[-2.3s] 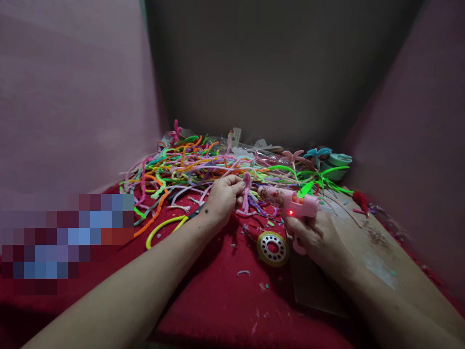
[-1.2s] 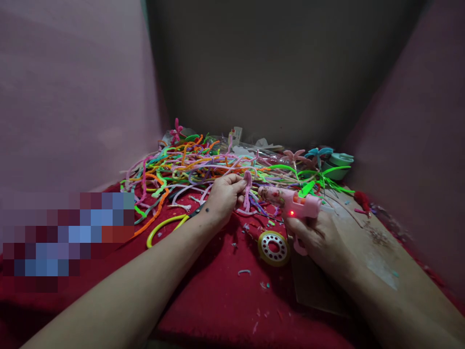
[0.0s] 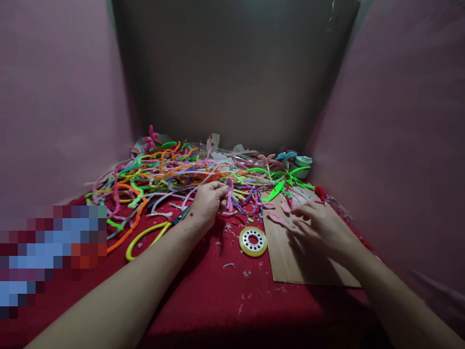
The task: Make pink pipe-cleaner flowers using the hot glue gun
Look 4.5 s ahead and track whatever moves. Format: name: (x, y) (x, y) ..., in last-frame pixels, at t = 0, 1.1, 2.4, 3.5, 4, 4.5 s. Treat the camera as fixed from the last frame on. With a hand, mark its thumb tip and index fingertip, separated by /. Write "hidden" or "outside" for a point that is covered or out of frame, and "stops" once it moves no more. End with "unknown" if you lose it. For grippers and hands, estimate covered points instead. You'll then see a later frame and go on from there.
pink pipe-cleaner petal: (230, 186) (231, 187) (248, 195) (249, 198) stops
pink pipe-cleaner petal: (286, 207) (287, 194) (258, 194) (255, 197) stops
left hand: (232, 187)/(227, 192) (234, 188)/(229, 193) (253, 194)/(245, 205) (250, 199)/(246, 208) stops
right hand: (298, 221)/(294, 217) (289, 198)/(284, 200) (257, 197)/(258, 203) (255, 202)/(251, 211) (255, 203)/(253, 213) (255, 202)/(253, 214)

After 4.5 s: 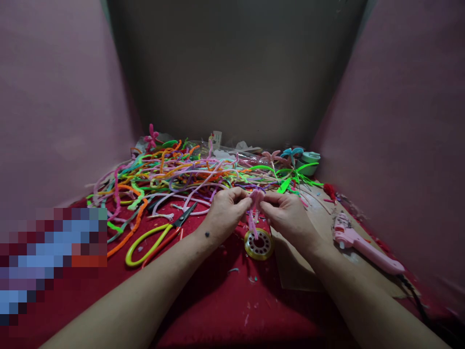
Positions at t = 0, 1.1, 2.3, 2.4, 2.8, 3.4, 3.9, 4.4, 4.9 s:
pink pipe-cleaner petal: (259, 198) (256, 196) (258, 205) (258, 205) (259, 204) (260, 207) (259, 204) (259, 203) (258, 207)
right hand: (260, 202)/(258, 215) (254, 209)/(256, 220) (256, 215)/(259, 224) (257, 215)/(259, 223) (259, 213)/(260, 217) (258, 212)/(266, 227) (258, 210)/(266, 225) (259, 209)/(263, 225) (259, 216)/(262, 230)

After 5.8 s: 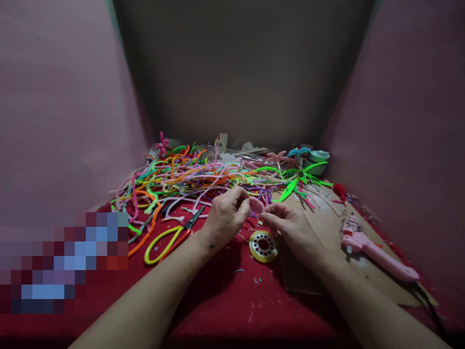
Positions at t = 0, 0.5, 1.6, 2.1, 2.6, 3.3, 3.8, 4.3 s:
pink pipe-cleaner petal: (255, 206) (263, 195) (247, 190) (249, 192) (256, 197) (259, 202) (254, 217) (254, 217)
pink pipe-cleaner petal: (258, 207) (266, 196) (249, 191) (251, 193) (259, 198) (261, 202) (256, 218) (256, 218)
pink pipe-cleaner petal: hidden hidden (288, 218) (285, 217) (285, 204) (298, 201) (319, 196) (317, 196)
left hand: (247, 202)/(251, 205) (260, 203)/(257, 204) (257, 203)/(253, 203) (258, 204)/(256, 205) (265, 209)/(264, 213) (264, 211)/(258, 217) (255, 201)/(250, 201) (280, 203)/(278, 207)
right hand: (261, 213)/(265, 219) (268, 208)/(269, 213) (294, 209)/(292, 212) (287, 216)/(288, 222) (282, 211)/(293, 217) (293, 205)/(302, 212) (314, 201)/(317, 206) (314, 203)/(313, 206)

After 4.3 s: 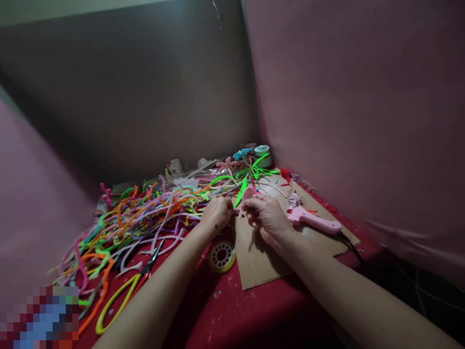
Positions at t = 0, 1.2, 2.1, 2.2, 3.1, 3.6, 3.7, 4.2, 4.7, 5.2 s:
pink hot glue gun: (308, 217) (308, 217) (308, 217) (308, 217) (299, 215) (234, 181) (225, 183) (233, 199) stops
pink pipe-cleaner petal: (247, 196) (233, 211) (240, 202) (239, 204) (221, 211) (195, 207) (188, 205) (192, 208) stops
pink pipe-cleaner petal: (235, 211) (226, 212) (234, 215) (240, 229) stops
left hand: (234, 210)/(234, 213) (231, 222)/(229, 222) (238, 220)/(235, 224) (236, 216)/(234, 219) (228, 217)/(226, 223) (202, 213)/(204, 215) (196, 212)/(197, 212) (197, 212)/(195, 220) (199, 214)/(193, 225) (200, 214)/(195, 225)
right hand: (245, 203)/(247, 205) (229, 219)/(234, 225) (240, 207)/(241, 213) (238, 210)/(240, 216) (310, 222)/(301, 205) (234, 187)/(228, 197) (223, 188)/(218, 200) (226, 211)/(231, 223) (226, 215)/(229, 222) (225, 215)/(228, 223)

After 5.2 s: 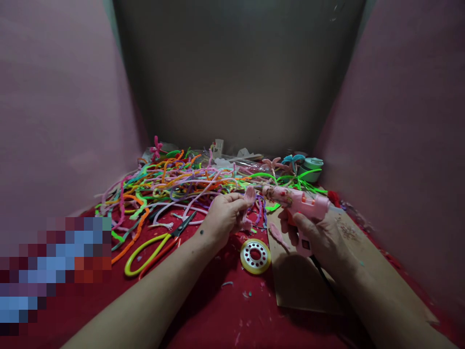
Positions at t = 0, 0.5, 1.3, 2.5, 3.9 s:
right hand: (290, 214)/(284, 223) (289, 214)/(285, 225) (286, 216)/(284, 221) (284, 217)/(284, 224) (284, 216)/(278, 214)

